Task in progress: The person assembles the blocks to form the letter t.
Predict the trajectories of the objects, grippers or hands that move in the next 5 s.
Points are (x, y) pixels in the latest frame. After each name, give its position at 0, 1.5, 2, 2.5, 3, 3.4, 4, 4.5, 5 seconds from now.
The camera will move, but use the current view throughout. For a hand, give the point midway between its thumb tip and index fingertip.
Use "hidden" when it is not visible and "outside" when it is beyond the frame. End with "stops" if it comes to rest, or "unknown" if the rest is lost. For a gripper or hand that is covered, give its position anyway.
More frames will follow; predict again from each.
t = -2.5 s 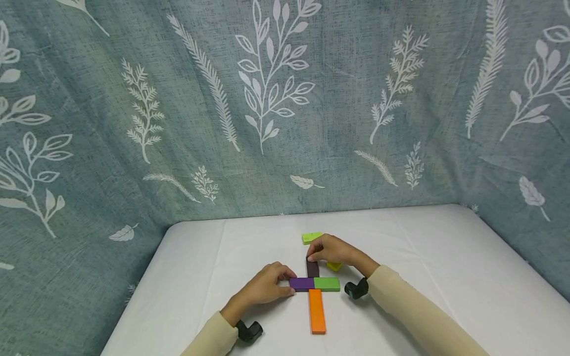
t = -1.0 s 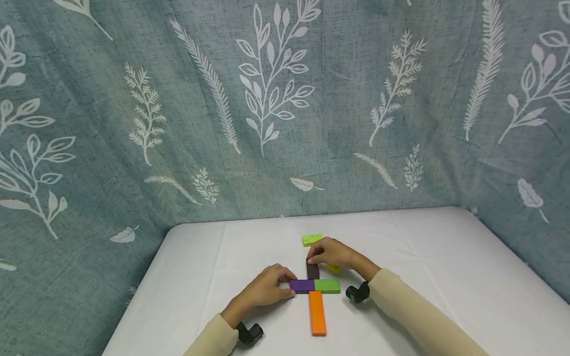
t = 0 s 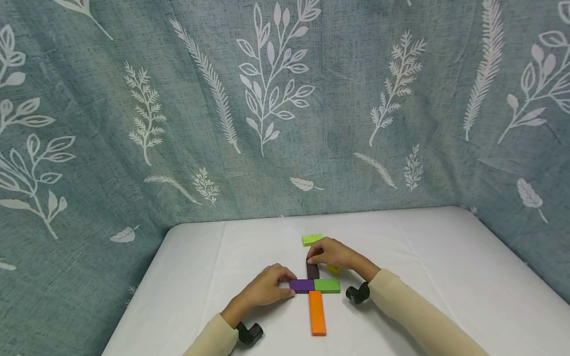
right hand: (314, 257) (314, 258) (320, 252) (335, 257) (341, 260) (341, 260) (340, 260) (343, 260) (351, 268)

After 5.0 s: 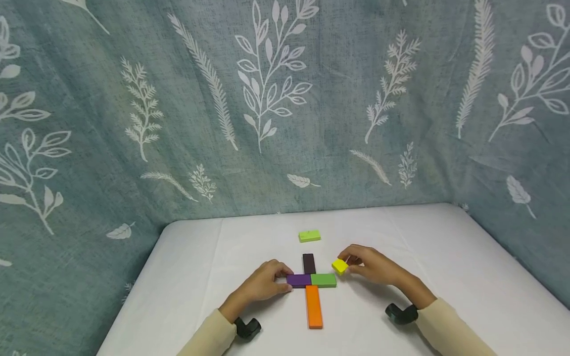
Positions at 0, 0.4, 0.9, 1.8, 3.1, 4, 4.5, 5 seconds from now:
small yellow block: (340, 266) (342, 290) (327, 324) (326, 338) stops
right hand: (347, 263) (348, 287) (333, 318) (330, 328) (335, 336) stops

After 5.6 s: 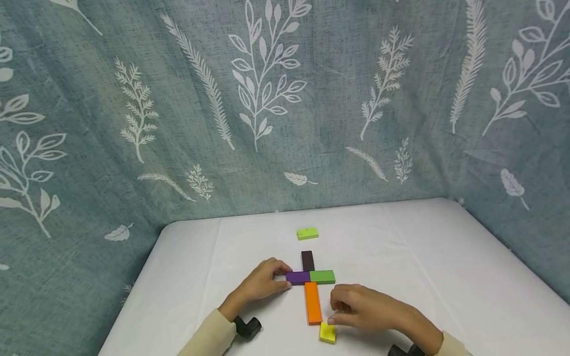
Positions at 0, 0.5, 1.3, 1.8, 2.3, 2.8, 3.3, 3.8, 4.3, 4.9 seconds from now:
lime green block: (307, 233) (307, 233) (307, 233) (307, 234) (305, 235) (306, 233) (313, 229) (328, 251) (344, 288) (354, 315)
right hand: (337, 312) (333, 258) (318, 226) (315, 230) (313, 233) (313, 230) (319, 229) (336, 252) (350, 286) (359, 313)

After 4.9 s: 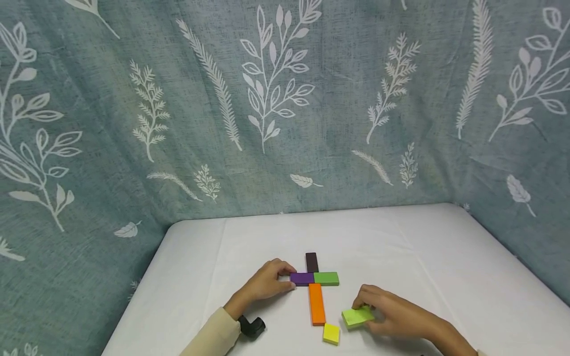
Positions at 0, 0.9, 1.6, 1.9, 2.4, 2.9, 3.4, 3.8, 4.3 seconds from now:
lime green block: (358, 316) (355, 328) stops
right hand: (363, 314) (358, 325) stops

